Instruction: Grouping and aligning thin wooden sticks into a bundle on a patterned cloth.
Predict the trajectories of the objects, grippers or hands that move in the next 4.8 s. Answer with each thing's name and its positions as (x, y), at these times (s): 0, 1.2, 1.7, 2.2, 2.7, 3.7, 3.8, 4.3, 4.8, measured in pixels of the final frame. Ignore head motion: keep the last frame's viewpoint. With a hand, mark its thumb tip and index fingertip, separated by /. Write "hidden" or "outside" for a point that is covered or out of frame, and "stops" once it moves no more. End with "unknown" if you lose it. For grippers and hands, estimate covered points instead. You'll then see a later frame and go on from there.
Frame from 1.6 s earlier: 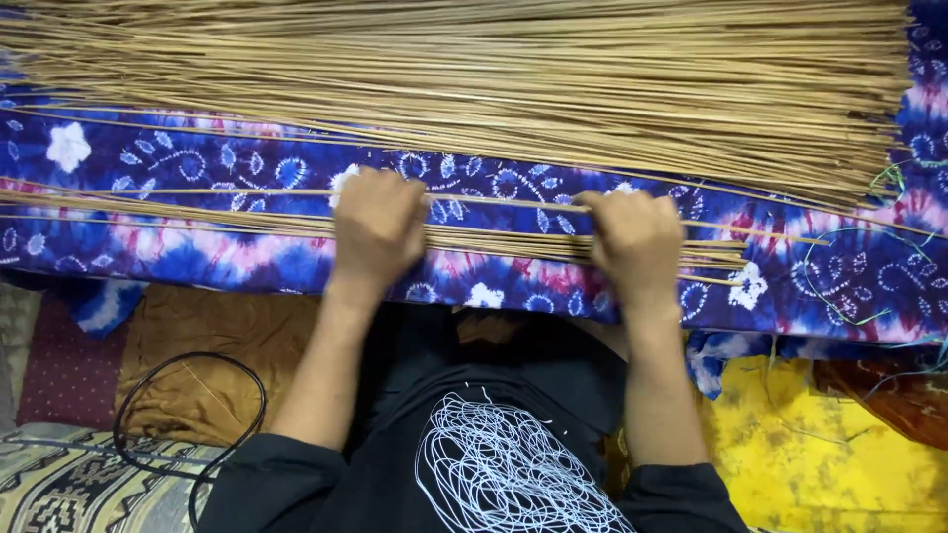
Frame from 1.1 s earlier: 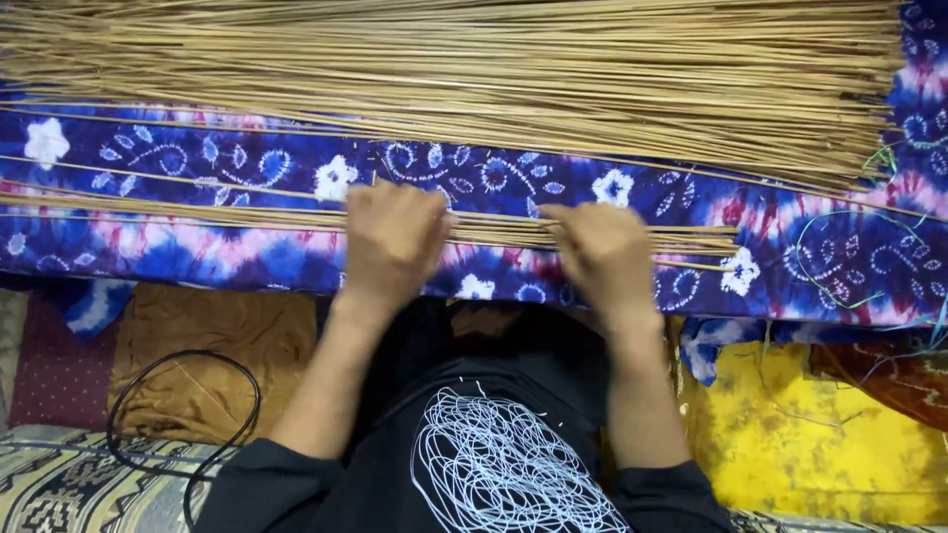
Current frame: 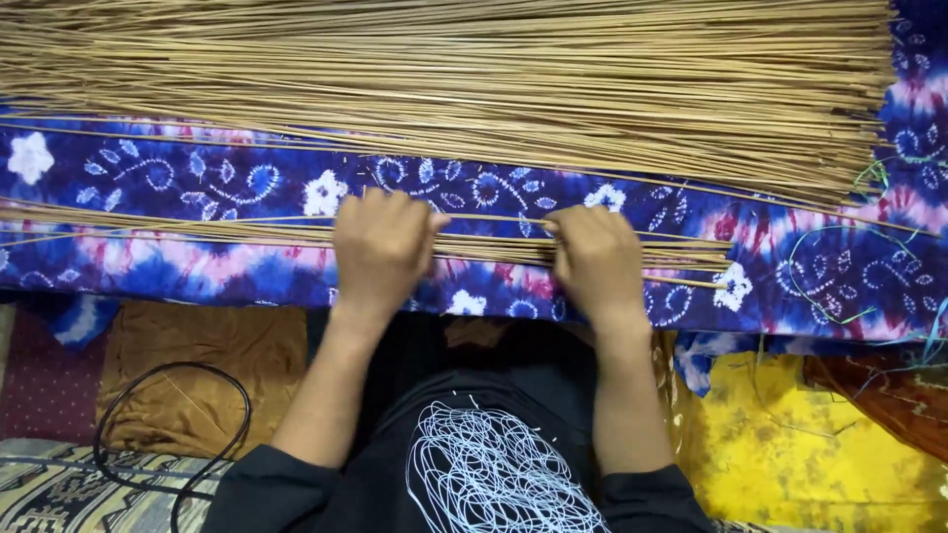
single thin wooden stick: (456, 216) (461, 230) (469, 229) (464, 225) (435, 217) (456, 249) (451, 230) (432, 216) (427, 218)
left hand: (440, 212)/(420, 223) (437, 241)/(415, 253) (430, 226)/(413, 233) (352, 215)/(344, 224) (359, 217)/(353, 223) (444, 246)/(423, 251) (403, 223)/(383, 234) (375, 218)/(356, 233) (402, 218)/(390, 220)
right hand: (556, 225)/(549, 225) (515, 242)/(509, 239) (521, 234)/(510, 226) (560, 228)/(553, 226) (571, 225)/(574, 227) (502, 255)/(500, 253) (562, 238)/(562, 240) (613, 227)/(607, 227) (587, 228)/(582, 224)

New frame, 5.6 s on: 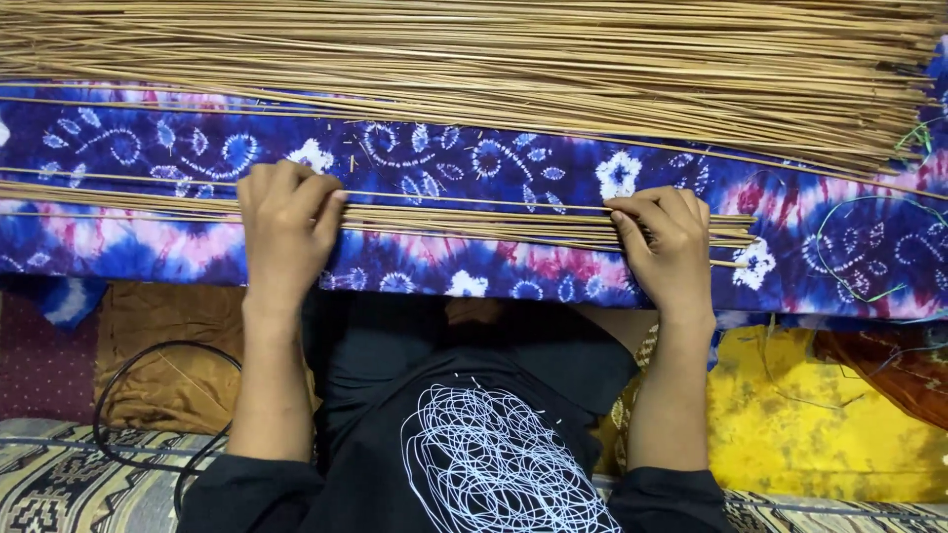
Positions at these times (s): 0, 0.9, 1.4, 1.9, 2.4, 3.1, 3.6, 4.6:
small bundle of thin wooden sticks: (430, 222) (433, 227) (430, 222) (432, 221) (453, 185) (423, 180) (395, 178) (400, 170)
left hand: (344, 192)/(338, 193) (377, 213)/(353, 196) (373, 208)/(351, 194) (372, 207)/(349, 192) (452, 175)/(419, 180) (395, 149)/(378, 183) (420, 145)/(393, 179) (461, 179)/(421, 175)
right hand: (613, 210)/(605, 204) (625, 259)/(633, 235) (618, 258)/(626, 241) (621, 254)/(628, 241) (601, 186)/(595, 178) (798, 146)/(753, 125) (724, 143)/(669, 133) (754, 148)/(683, 124)

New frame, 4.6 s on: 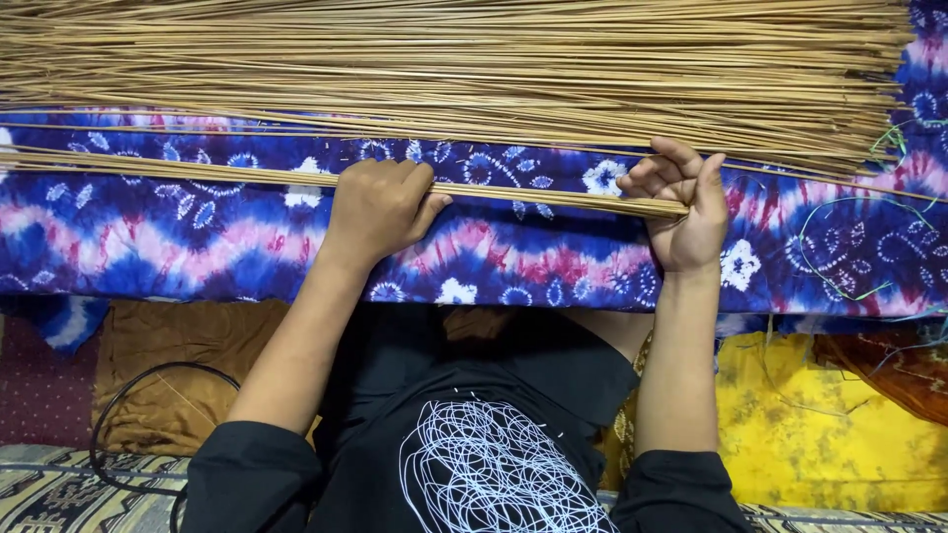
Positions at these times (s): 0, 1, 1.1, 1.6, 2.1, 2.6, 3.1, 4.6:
left hand: (452, 195)/(414, 193) (452, 198)/(400, 203) (451, 197)/(399, 201) (448, 195)/(396, 202) (449, 194)/(398, 203) (447, 194)/(399, 200) (448, 193)/(399, 197) (460, 202)/(428, 200)
right hand: (728, 159)/(661, 140) (660, 174)/(648, 161) (663, 175)/(645, 164) (669, 174)/(635, 164) (629, 180)/(626, 164) (638, 176)/(640, 165) (665, 173)/(663, 155) (702, 160)/(675, 144)

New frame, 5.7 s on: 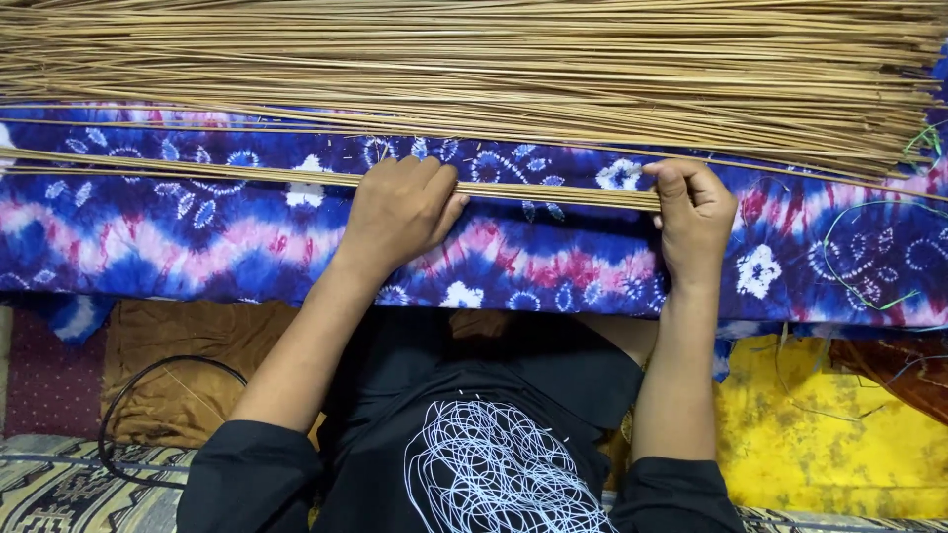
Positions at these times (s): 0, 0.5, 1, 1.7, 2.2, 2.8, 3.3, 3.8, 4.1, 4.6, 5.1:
small bundle of thin wooden sticks: (385, 184) (383, 186) (381, 179) (386, 190) (376, 179) (403, 202) (420, 226) (447, 225) (450, 226) (444, 228) (439, 244)
left hand: (468, 192)/(441, 188) (468, 190)/(452, 186) (467, 186)/(450, 172) (469, 196)/(444, 198) (467, 192)/(441, 190) (423, 206)/(387, 204) (425, 233)/(392, 230) (412, 225)/(389, 222) (400, 225)/(373, 220) (404, 230)/(375, 215) (392, 163)/(375, 159)
right hand: (666, 162)/(652, 166) (709, 173)/(681, 153) (650, 176)/(640, 170) (778, 183)/(698, 133) (644, 190)/(620, 176) (617, 235)/(638, 231) (556, 237)/(575, 232) (559, 235)/(575, 230) (566, 233)/(576, 223) (570, 235)/(569, 218) (579, 196)/(575, 175)

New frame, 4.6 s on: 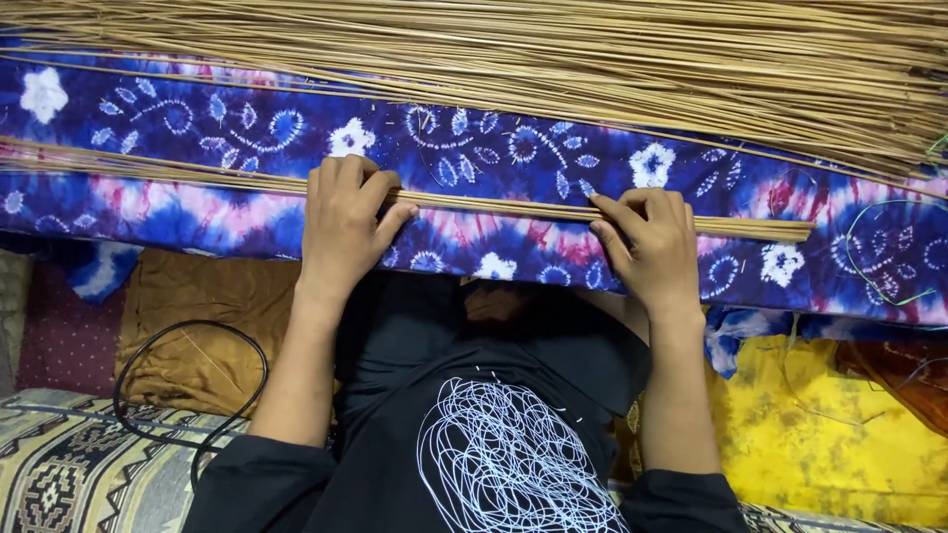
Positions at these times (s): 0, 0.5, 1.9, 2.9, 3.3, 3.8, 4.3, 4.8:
single thin wooden stick: hidden hidden hidden hidden hidden (490, 117) (487, 178) (479, 202)
left hand: (423, 205)/(394, 188) (415, 134)/(397, 128) (469, 71)/(433, 97) (409, 37)/(372, 48) (442, 85)/(387, 102) (447, 111)/(394, 127) (472, 174)/(426, 186) (440, 194)/(405, 205)
right hand: (594, 219)/(595, 201) (608, 178)/(606, 155) (630, 85)/(624, 88) (645, 67)/(648, 83) (620, 89)/(632, 95) (616, 121)/(626, 117) (546, 186)/(562, 187) (570, 201)/(583, 208)

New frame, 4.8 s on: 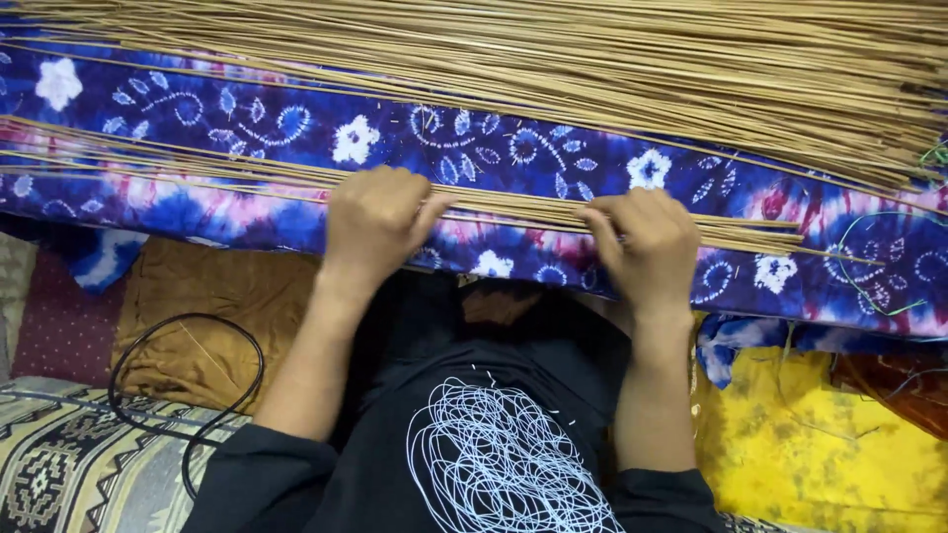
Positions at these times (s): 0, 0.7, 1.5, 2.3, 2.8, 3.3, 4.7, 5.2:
single thin wooden stick: (489, 206) (503, 220) (497, 226) (502, 219) (500, 222) (491, 229) (482, 225) (488, 236)
left hand: (450, 197)/(415, 207) (460, 208)/(424, 225) (491, 221)/(460, 234) (472, 206)/(437, 220) (442, 199)/(420, 202) (406, 192)/(386, 201) (456, 194)/(446, 199) (483, 205)/(474, 200)
right hand: (579, 208)/(592, 214) (540, 230)/(551, 234) (516, 230)/(525, 234) (540, 216)/(549, 224) (581, 213)/(581, 217) (576, 222)/(580, 228) (599, 210)/(604, 212) (589, 216)/(593, 197)

